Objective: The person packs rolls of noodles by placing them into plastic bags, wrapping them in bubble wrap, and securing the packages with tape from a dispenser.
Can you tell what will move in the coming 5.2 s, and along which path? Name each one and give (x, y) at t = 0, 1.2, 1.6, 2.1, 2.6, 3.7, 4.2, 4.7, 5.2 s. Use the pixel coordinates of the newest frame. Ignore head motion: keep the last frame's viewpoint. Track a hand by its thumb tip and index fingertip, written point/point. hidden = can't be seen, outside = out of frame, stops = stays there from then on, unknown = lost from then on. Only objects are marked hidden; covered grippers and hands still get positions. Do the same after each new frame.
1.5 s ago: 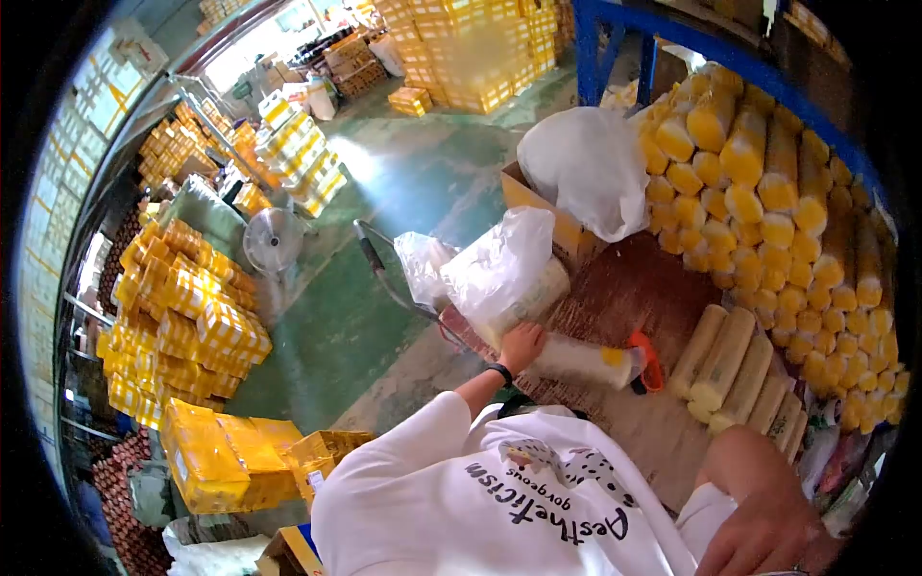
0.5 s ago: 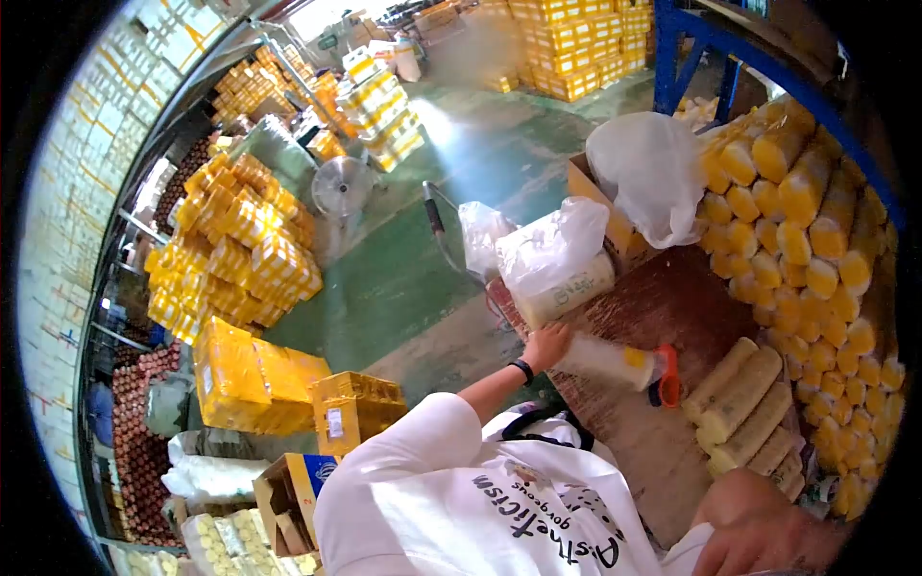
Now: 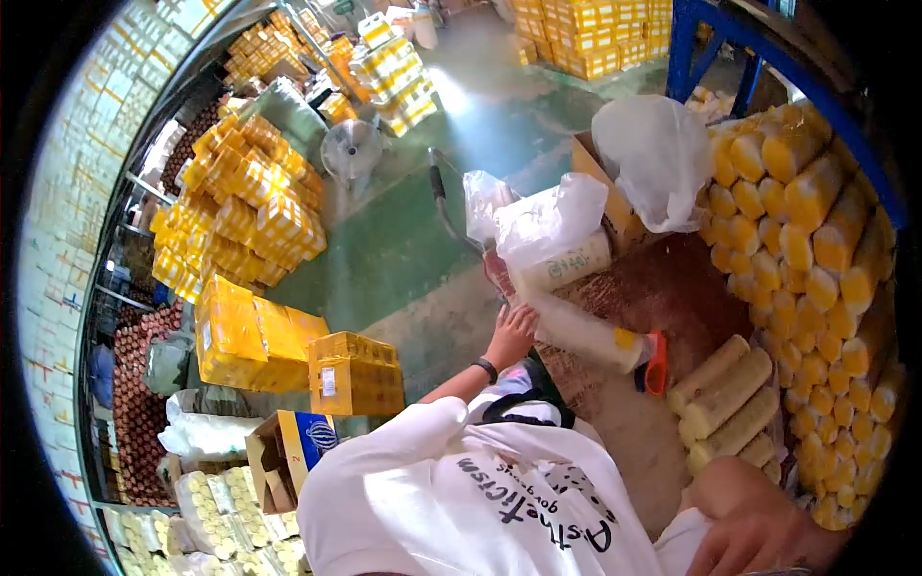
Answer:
bubble-wrapped noodle roll: (579, 331) (496, 322) (496, 322) (496, 322) (496, 322) (496, 322) (496, 322) (496, 322) (590, 285)
orange and blue tape dispenser: (653, 364) (647, 355) (651, 350) (657, 315) (547, 357) (608, 386) (602, 399) stops
left hand: (532, 334)/(536, 314) (427, 308)/(428, 316) (425, 331)/(445, 345) (246, 461)/(271, 481) (497, 347)/(507, 326) (640, 281)/(640, 284) (639, 307)/(638, 309) (628, 306)/(638, 290) (628, 358)/(634, 331)

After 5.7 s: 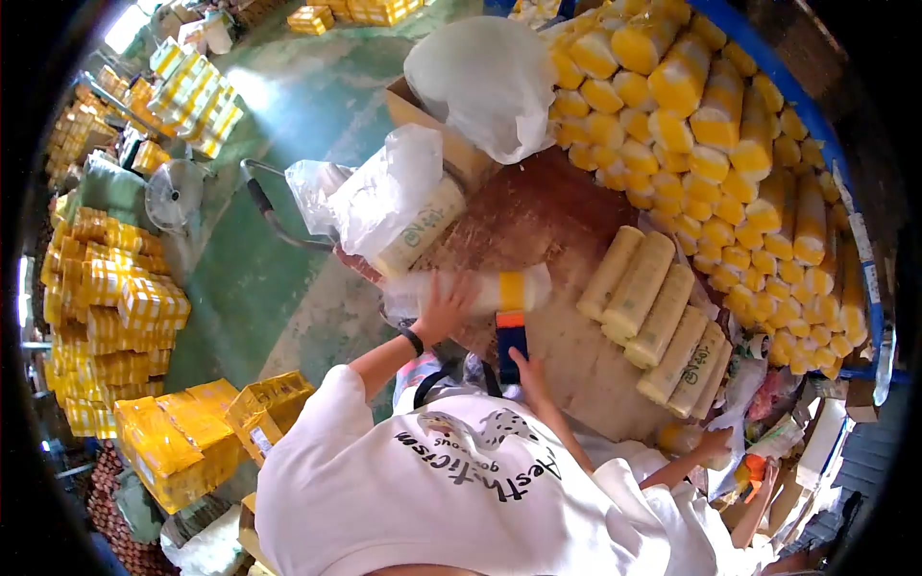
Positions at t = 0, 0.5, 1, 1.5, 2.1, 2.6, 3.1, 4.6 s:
bubble-wrapped noodle roll: (464, 294) (467, 292) (446, 318) (460, 296) (460, 288) (455, 302) (464, 285) (497, 296)
orange and blue tape dispenser: (511, 344) (522, 304) (509, 283) (520, 340) (519, 316) (564, 336) (565, 318) (570, 318)
yellow tape roll: hidden hidden (517, 313) hidden hidden (570, 374) hidden (554, 342)
left hand: (461, 307)/(479, 284) (475, 313)/(476, 263) (473, 318)/(470, 277) (470, 312)/(468, 266) (467, 301)/(465, 254) (472, 299)/(478, 275) (451, 304)/(444, 257) (472, 303)/(470, 273)
right hand: (511, 350)/(510, 350) (524, 305)/(525, 313) (509, 276)/(520, 276) (524, 345)/(527, 347) (513, 314)/(533, 326) (564, 331)/(573, 337) (564, 316)/(578, 316) (567, 326)/(575, 318)

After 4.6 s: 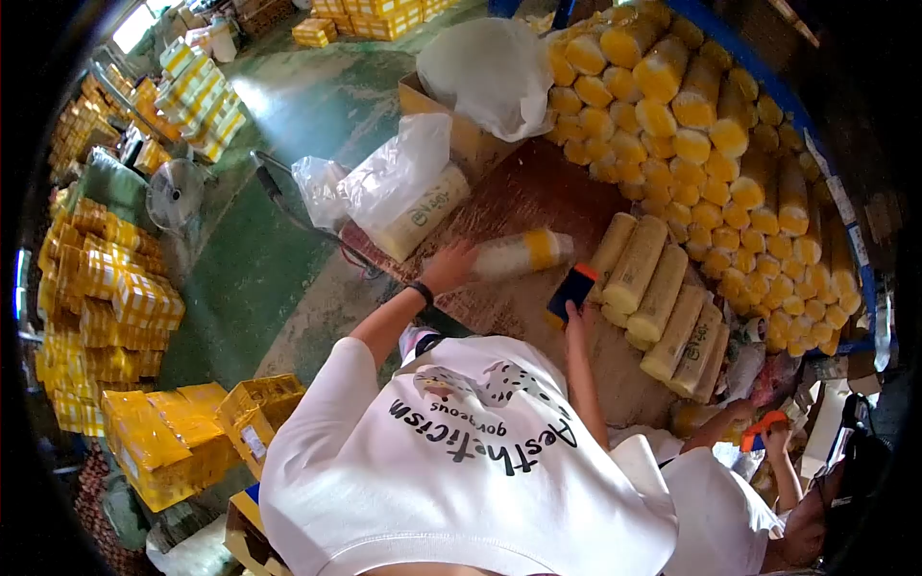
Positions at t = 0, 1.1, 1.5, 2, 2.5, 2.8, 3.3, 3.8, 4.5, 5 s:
bubble-wrapped noodle roll: (504, 258) (500, 263) (493, 279) (488, 280) (463, 258) (534, 224) (569, 237) (600, 240) (504, 242) (493, 243)
orange and blue tape dispenser: (572, 292) (560, 315) (549, 314) (533, 311) (512, 309) stops
yellow tape roll: (558, 317) hidden hidden hidden hidden (479, 316) (477, 293) (486, 273) (417, 292) (433, 282)
left hand: (477, 278)/(475, 249) (504, 273)/(509, 237) (495, 279)/(508, 263) (452, 300)/(461, 263) (447, 307)/(415, 266) (482, 306)/(474, 260) (479, 291)/(460, 254) (491, 280)/(482, 259) (404, 273)/(402, 265) (412, 268)/(413, 259)
right hand: (570, 299)/(577, 294) (557, 340)/(569, 327) (526, 307)/(530, 274) (489, 292)/(470, 257) (485, 292)/(488, 240) (508, 258)/(535, 227) (580, 227)/(601, 222) (611, 235)/(630, 236) (521, 217)/(528, 218) (516, 254)/(521, 242)

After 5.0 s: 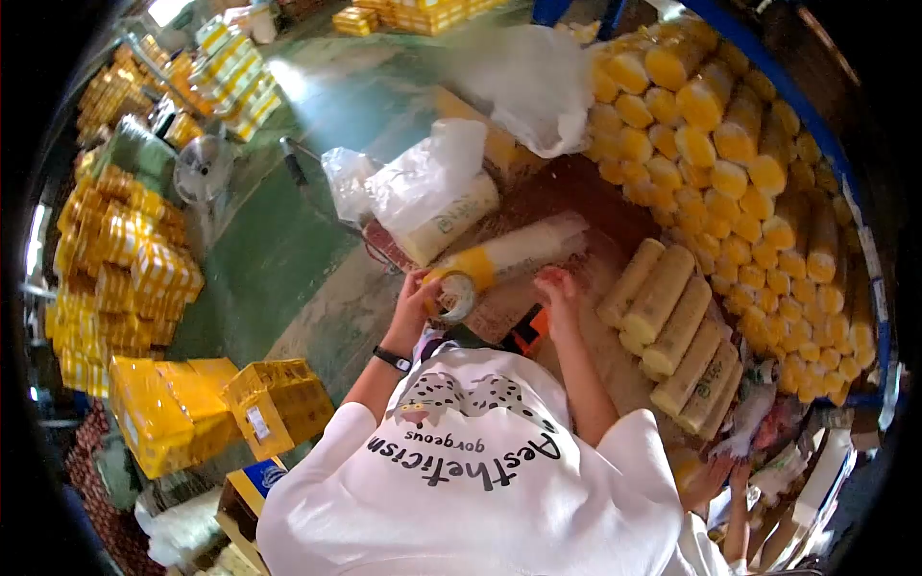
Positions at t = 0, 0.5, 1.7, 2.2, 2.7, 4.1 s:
orange and blue tape dispenser: (527, 330) (535, 324) (569, 279) (489, 302) (480, 284) (447, 281)
yellow tape roll: (452, 295) (621, 326) (646, 326) (583, 299) (508, 270) (557, 322)
left hand: (432, 279)/(434, 270) (528, 326)/(531, 308) (545, 281)/(554, 260) (440, 246)/(476, 253) (472, 280)/(486, 270) (418, 262)/(471, 265)
right hand: (539, 276)/(545, 263) (640, 339)/(632, 333) (666, 347)/(656, 339) (528, 288)/(493, 288) (489, 304)/(505, 278) (585, 299)/(540, 287)

